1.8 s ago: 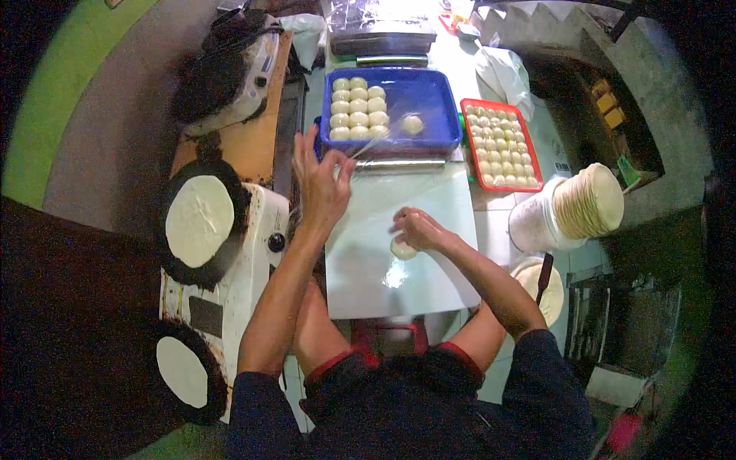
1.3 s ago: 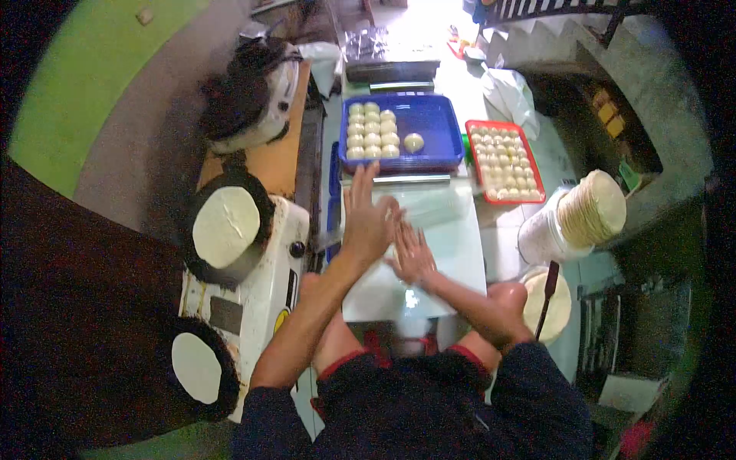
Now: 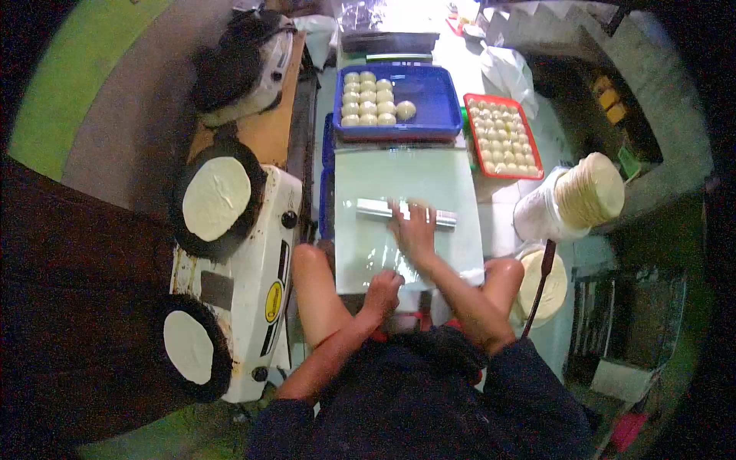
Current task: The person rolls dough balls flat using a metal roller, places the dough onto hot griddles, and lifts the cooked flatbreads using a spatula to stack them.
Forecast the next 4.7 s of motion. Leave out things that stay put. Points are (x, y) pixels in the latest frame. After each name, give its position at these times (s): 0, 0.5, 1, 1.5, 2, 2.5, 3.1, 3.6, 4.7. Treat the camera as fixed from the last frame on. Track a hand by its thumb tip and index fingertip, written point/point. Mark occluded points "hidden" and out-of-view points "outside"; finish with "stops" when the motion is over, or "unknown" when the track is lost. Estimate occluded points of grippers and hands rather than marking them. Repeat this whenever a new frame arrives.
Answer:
metal roller: (406, 213) (411, 213) (413, 213) (413, 212) (421, 217) (405, 169) (401, 152) stops
long dark spatula: (541, 284) (541, 284) (541, 284) (541, 284) (541, 284) (541, 284) (542, 286) (308, 228) (267, 208)
dough piece: (403, 233) (410, 218) (409, 219) (407, 224) (410, 227) (416, 221) stops
left hand: (392, 289)/(400, 282) (392, 289)/(398, 282) (396, 293)/(400, 282) (393, 293)/(398, 283) (396, 292)/(400, 283) (418, 249)/(421, 232) (439, 241)/(444, 215) (388, 270)/(384, 239) (222, 222)/(212, 206)
right hand: (390, 228)/(391, 203) (398, 225)/(394, 205) (399, 210)/(401, 197) (398, 221)/(390, 189) (416, 234)/(404, 213) (402, 174)/(404, 152) (524, 324)/(543, 318) (373, 258)/(357, 244) (314, 217)/(299, 211)

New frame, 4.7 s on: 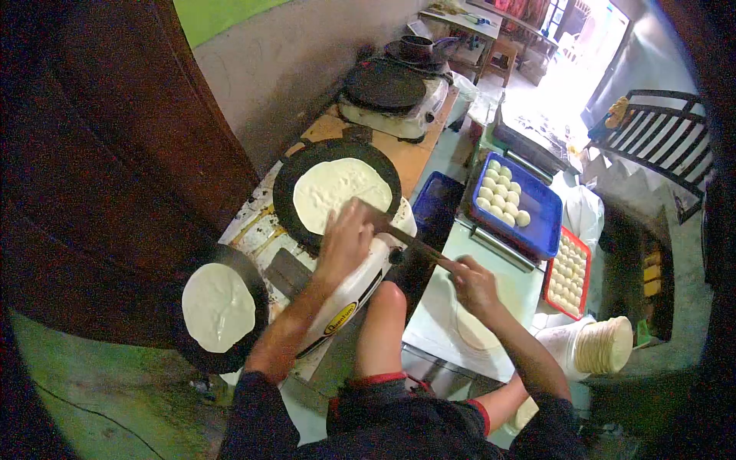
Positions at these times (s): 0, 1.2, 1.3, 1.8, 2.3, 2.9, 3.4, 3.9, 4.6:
long dark spatula: (412, 242) (558, 410) (552, 420) (521, 432) (523, 403) (524, 418) stops
clear plastic sheet: (474, 299) (474, 299) (474, 299) (474, 299) (474, 299) (483, 304) (523, 237) (514, 221) (514, 221)
dough piece: (481, 316) (481, 316) (481, 316) (481, 316) (481, 316) (481, 316) (484, 314) (486, 318) (455, 325)
round flatbread: (340, 193) (587, 375) (581, 396) (544, 403) stops
left hand: (370, 228)/(363, 206) (560, 366)/(558, 364) (557, 382)/(555, 382) (540, 401)/(533, 395) (534, 425)/(548, 413) (483, 304)/(486, 295) (532, 256)/(541, 244) (493, 288)/(492, 286) (445, 299)/(444, 305)
right hand: (455, 276)/(446, 264) (556, 429)/(562, 423) (550, 439)/(556, 434) (523, 447)/(529, 444) (517, 437)/(513, 439) (547, 394)/(549, 391) (508, 277)/(506, 277) (513, 302)/(508, 299) (487, 300)/(464, 281)

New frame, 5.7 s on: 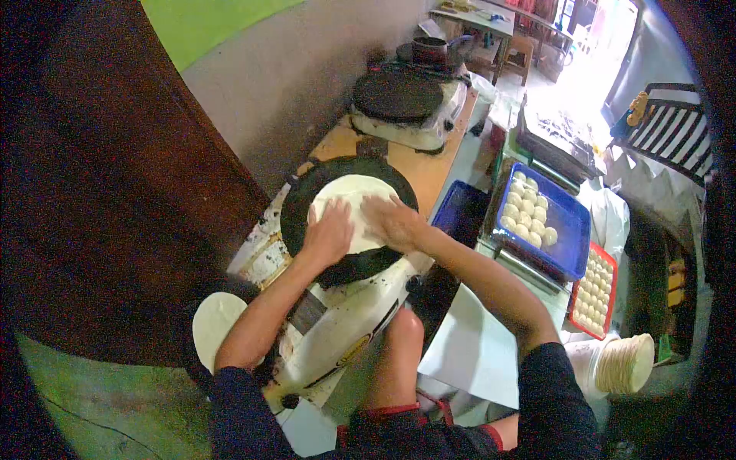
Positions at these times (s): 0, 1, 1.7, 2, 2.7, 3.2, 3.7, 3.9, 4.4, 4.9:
metal roller: (528, 271) (528, 271) (528, 271) (528, 271) (528, 271) (528, 271) (498, 345) (514, 319) (512, 333) (521, 332)
clear plastic sheet: (541, 236) (538, 256) (506, 313) (536, 263) (538, 319) (502, 334) stops
dough piece: (550, 236) (550, 236) (558, 221) (510, 335) (509, 339) (508, 337) (508, 337) (502, 340) (503, 333) (507, 338)
left hand: (351, 228)/(343, 207) (487, 248)/(475, 261) (489, 283)/(480, 275) (520, 265)/(515, 262) (534, 332)/(531, 327) (473, 379)/(474, 373) (459, 387)/(466, 385) stops
right hand: (368, 236)/(365, 209) (597, 302)/(590, 301) (553, 220)/(561, 219) (512, 337)/(513, 323) (481, 358)/(499, 330) (564, 310)/(570, 292) (488, 354)/(497, 335) (501, 330)/(512, 310) (505, 333)/(514, 313) (510, 331)/(518, 317)

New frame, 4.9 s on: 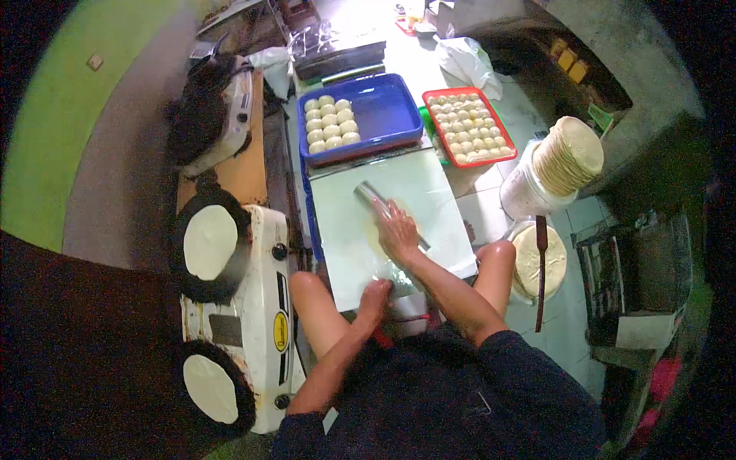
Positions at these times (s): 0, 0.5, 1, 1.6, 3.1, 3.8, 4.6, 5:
metal roller: (393, 216) (387, 221) (401, 226) (377, 184) (367, 167) stops
long dark spatula: (542, 271) (542, 271) (542, 271) (542, 271) (225, 397) (235, 401) (225, 379) (338, 294)
round flatbread: (210, 388) (210, 388) (210, 388) (210, 388) (210, 388) (210, 388) (211, 389) (273, 285)
left hand: (389, 298)/(390, 289) (385, 300)/(390, 291) (388, 301)/(390, 289) (398, 258)/(399, 240) (310, 375)/(298, 367) (259, 407)/(263, 398) (175, 396)/(173, 402) (193, 331)/(187, 320)
right hand: (380, 224)/(378, 208) (373, 222)/(372, 185) (389, 245)/(380, 233) (368, 193)/(364, 172) (266, 375)/(249, 375) (270, 375)/(261, 375) (240, 373)/(226, 374) (372, 304)/(354, 294)

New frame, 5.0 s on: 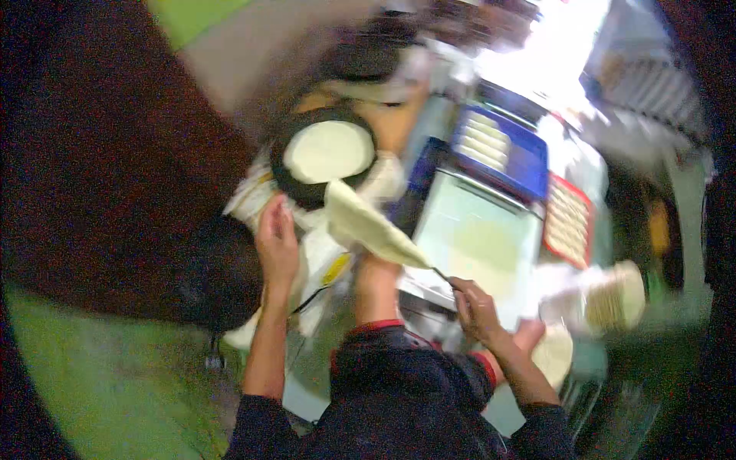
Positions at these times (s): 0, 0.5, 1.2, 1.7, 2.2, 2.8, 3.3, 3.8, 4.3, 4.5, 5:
long dark spatula: (435, 270) (567, 385) (552, 377) (548, 362) (551, 348) stops
clear plastic sheet: (477, 247) (477, 247) (477, 247) (477, 247) (476, 250) (497, 166) stops
dough piece: (483, 255) (483, 255) (483, 255) (483, 255) (483, 255) (480, 258) (482, 258) (466, 288) (222, 250) (175, 250) (212, 274)
round flatbread: (370, 228) (579, 349) (554, 356) stops
left hand: (284, 211)/(282, 198) (550, 337)/(541, 344) (531, 380)/(538, 370) (521, 338)/(530, 323) (470, 241)/(473, 229) (480, 221)/(482, 208) (474, 225)/(469, 227) (449, 276)/(450, 286) (193, 249)/(196, 246) (161, 264)/(161, 255) (223, 303)/(220, 295)
right hand: (457, 296)/(452, 278) (559, 407)/(562, 400) (547, 405)/(547, 403) (535, 390)/(534, 391) (553, 324)/(551, 322) (487, 223)/(485, 222) (505, 240)/(493, 232) (490, 274)/(469, 255) (235, 229)/(216, 214) (196, 241)/(184, 237) (236, 308)/(232, 304)

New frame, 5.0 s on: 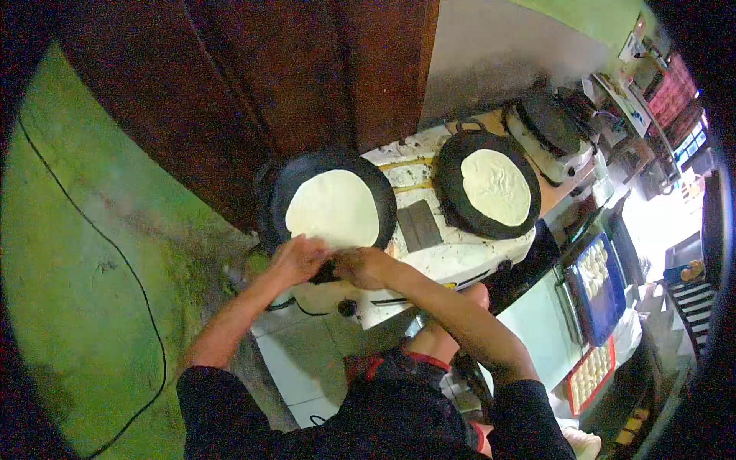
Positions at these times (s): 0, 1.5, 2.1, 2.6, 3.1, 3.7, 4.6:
clear plastic sheet: (590, 297) (590, 297) (590, 297) (590, 297) (562, 325) (584, 339) (526, 347)
dough piece: hidden (605, 275) (605, 275) (603, 271) (573, 341) (532, 355) (528, 355)
left hand: (324, 248)/(323, 236) (562, 275)/(553, 249) (537, 298)/(528, 273) (540, 328)/(549, 316) (580, 309)/(580, 308) (606, 331)/(606, 328) (488, 371)/(491, 371)
right hand: (336, 264)/(331, 255) (542, 375)/(534, 369) (615, 308)/(620, 304) (604, 267)/(603, 272) (572, 344)/(576, 332) (530, 335)/(552, 324) (558, 317)/(577, 301)

